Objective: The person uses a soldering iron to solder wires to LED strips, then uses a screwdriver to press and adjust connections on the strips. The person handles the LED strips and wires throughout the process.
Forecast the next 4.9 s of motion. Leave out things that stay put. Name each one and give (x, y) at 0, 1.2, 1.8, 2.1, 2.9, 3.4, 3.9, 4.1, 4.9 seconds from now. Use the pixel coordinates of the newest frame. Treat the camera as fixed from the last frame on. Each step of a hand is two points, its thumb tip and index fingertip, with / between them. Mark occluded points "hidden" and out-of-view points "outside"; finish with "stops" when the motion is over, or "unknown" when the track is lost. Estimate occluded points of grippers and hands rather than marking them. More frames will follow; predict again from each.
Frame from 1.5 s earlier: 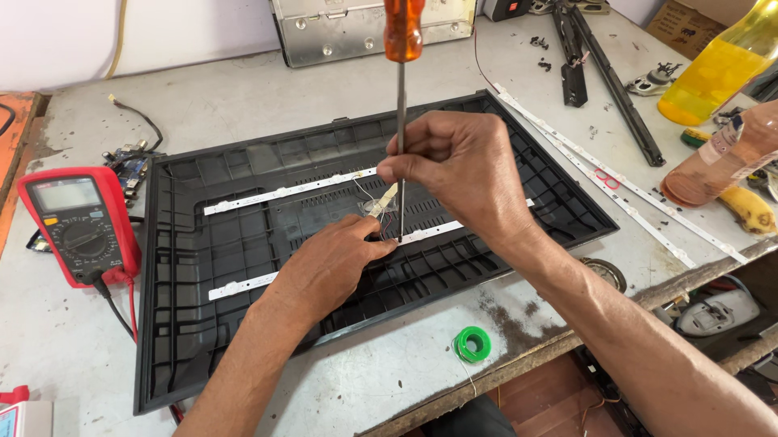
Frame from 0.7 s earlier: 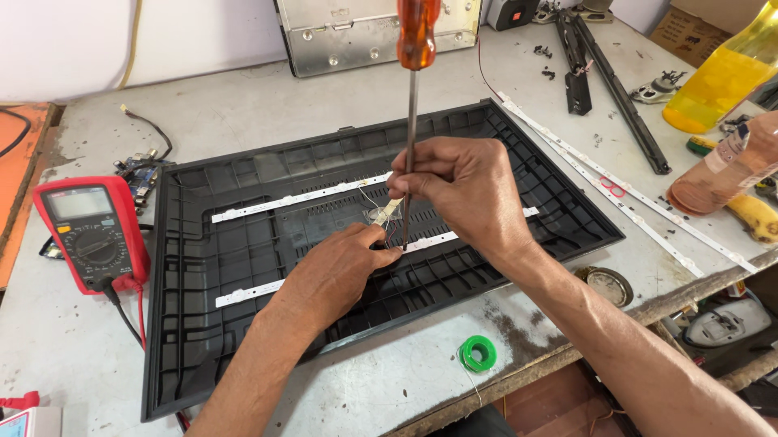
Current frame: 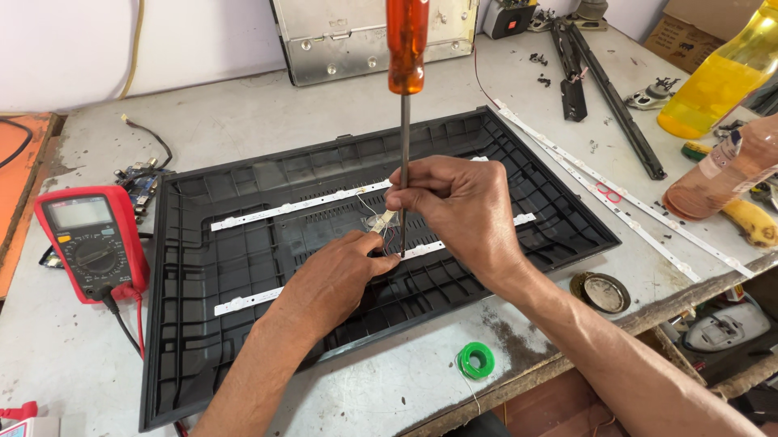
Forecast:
screwdriver with red-orange handle: (405, 112) (374, 231) stops
left hand: (357, 273)/(395, 263) (354, 289)/(393, 266) (343, 282)/(389, 268) (339, 280)/(383, 270) (337, 283)/(381, 271) stops
right hand: (400, 191)/(396, 176) (452, 207)/(436, 196) (645, 209)/(634, 198) (635, 209)/(624, 201) (634, 210)/(627, 205) (645, 200)/(649, 175) (647, 201)/(643, 188) (651, 201)/(644, 191) (649, 217)/(646, 210)

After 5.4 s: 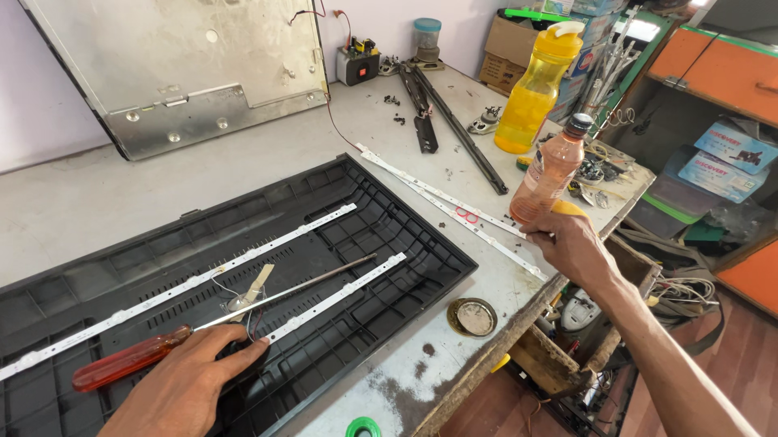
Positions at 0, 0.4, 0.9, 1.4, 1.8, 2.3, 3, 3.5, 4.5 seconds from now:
left hand: (209, 378)/(252, 354) (228, 373)/(272, 349) (230, 388)/(267, 349) (227, 382)/(262, 352) (195, 347)/(216, 296) (197, 294)/(190, 285) (190, 283)/(191, 285) stops
right hand: (531, 239)/(525, 228) (535, 231)/(534, 224) (290, 249)/(284, 241) (248, 255)/(246, 253) (247, 255)/(247, 252) (252, 244)/(250, 242) (255, 232)/(254, 231) (249, 242)/(249, 240) (237, 259)/(237, 256)

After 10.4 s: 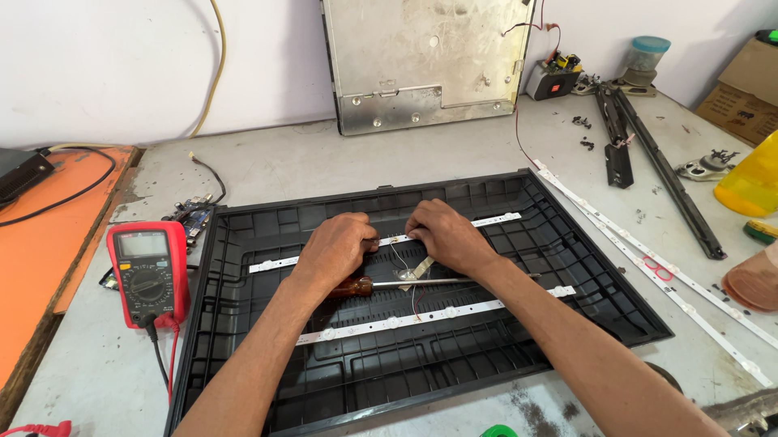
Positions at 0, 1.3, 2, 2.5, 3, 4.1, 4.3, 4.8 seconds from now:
right hand: (412, 234)/(414, 231) (424, 219)/(420, 217) (428, 227)/(421, 229) (430, 228)/(424, 229) (434, 228)/(419, 227) (431, 224)/(425, 225) (433, 220)/(428, 217) (424, 224)/(418, 221)

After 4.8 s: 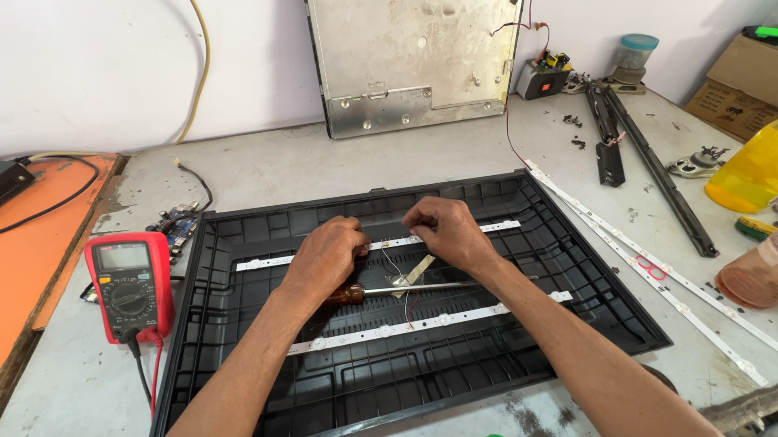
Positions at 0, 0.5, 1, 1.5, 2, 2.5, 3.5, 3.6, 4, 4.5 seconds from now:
right hand: (413, 227)/(408, 224) (407, 235)/(399, 222) (399, 236)/(391, 223) (402, 238)/(394, 222) (395, 242)/(388, 222) (398, 238)/(398, 237) stops

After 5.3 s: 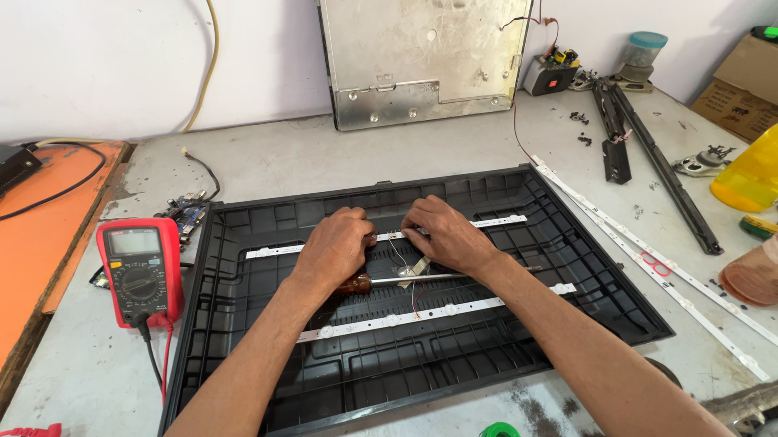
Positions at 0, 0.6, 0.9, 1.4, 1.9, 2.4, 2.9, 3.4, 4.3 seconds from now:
right hand: (405, 236)/(409, 231) (400, 235)/(407, 228) (395, 234)/(406, 226) (396, 238)/(404, 228) (442, 192)/(455, 189) (695, 296)/(697, 288) (680, 282)/(670, 276) (454, 231)/(450, 225) (407, 237)/(402, 233)

